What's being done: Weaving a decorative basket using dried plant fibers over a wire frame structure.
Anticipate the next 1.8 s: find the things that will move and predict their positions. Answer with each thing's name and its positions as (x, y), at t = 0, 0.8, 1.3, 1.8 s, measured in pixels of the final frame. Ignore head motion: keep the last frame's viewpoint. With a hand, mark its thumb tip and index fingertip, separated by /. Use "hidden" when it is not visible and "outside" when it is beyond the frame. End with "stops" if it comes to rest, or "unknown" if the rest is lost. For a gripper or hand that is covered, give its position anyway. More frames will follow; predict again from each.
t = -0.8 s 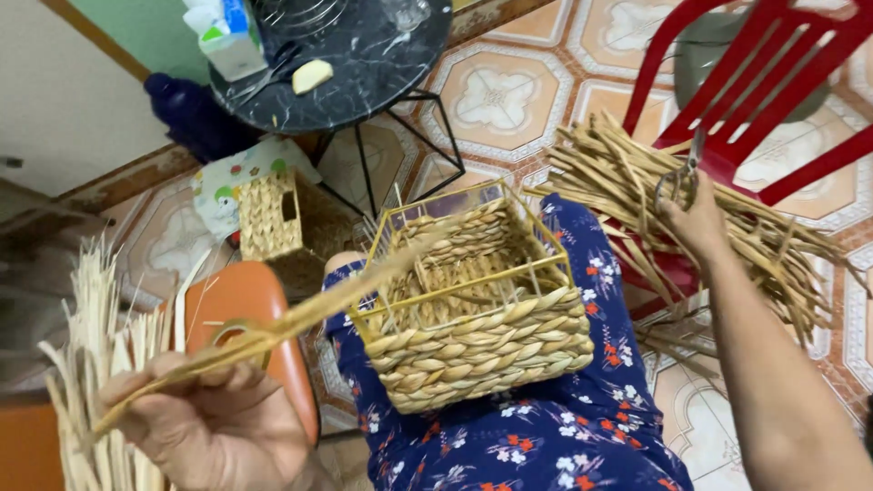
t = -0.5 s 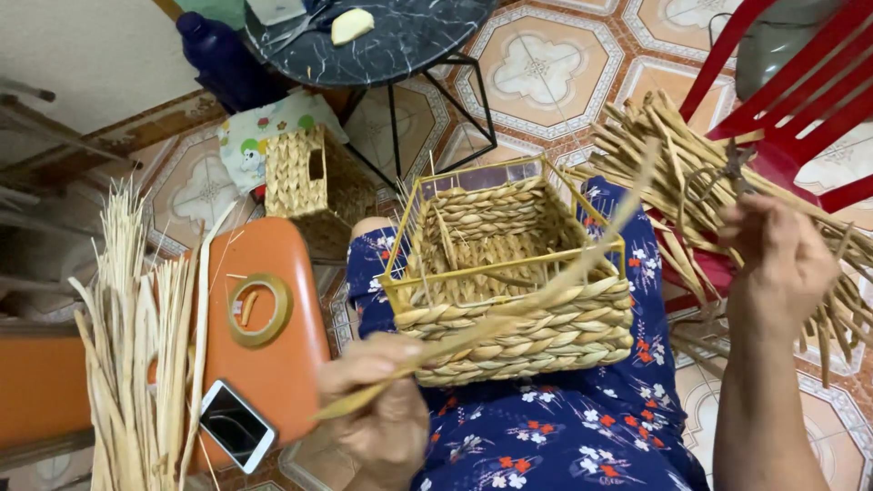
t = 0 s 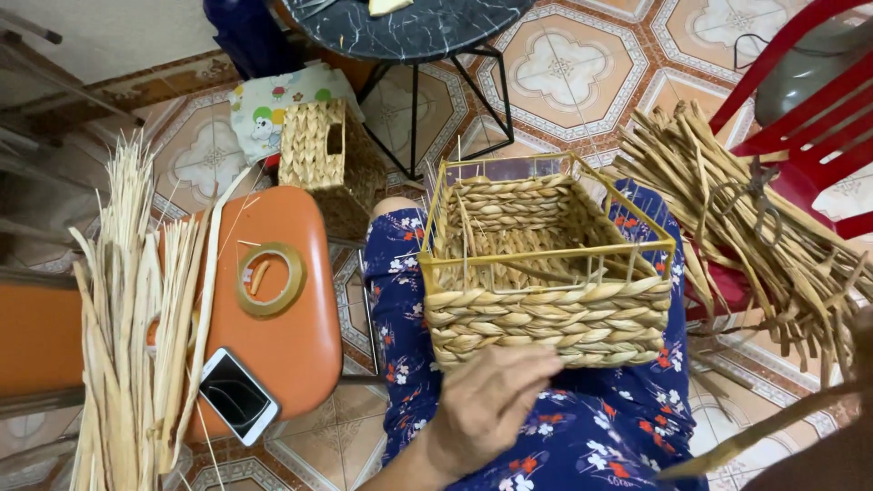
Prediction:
dried plant fiber strand: (771, 424) (605, 327) (501, 293) (487, 302)
left hand: (547, 376)/(553, 359) (477, 300)/(472, 284) (484, 296)/(480, 290) (469, 310)/(460, 312)
right hand: (796, 311)/(766, 287) (515, 305)/(524, 299) (514, 300)/(524, 284) (503, 302)/(512, 291)

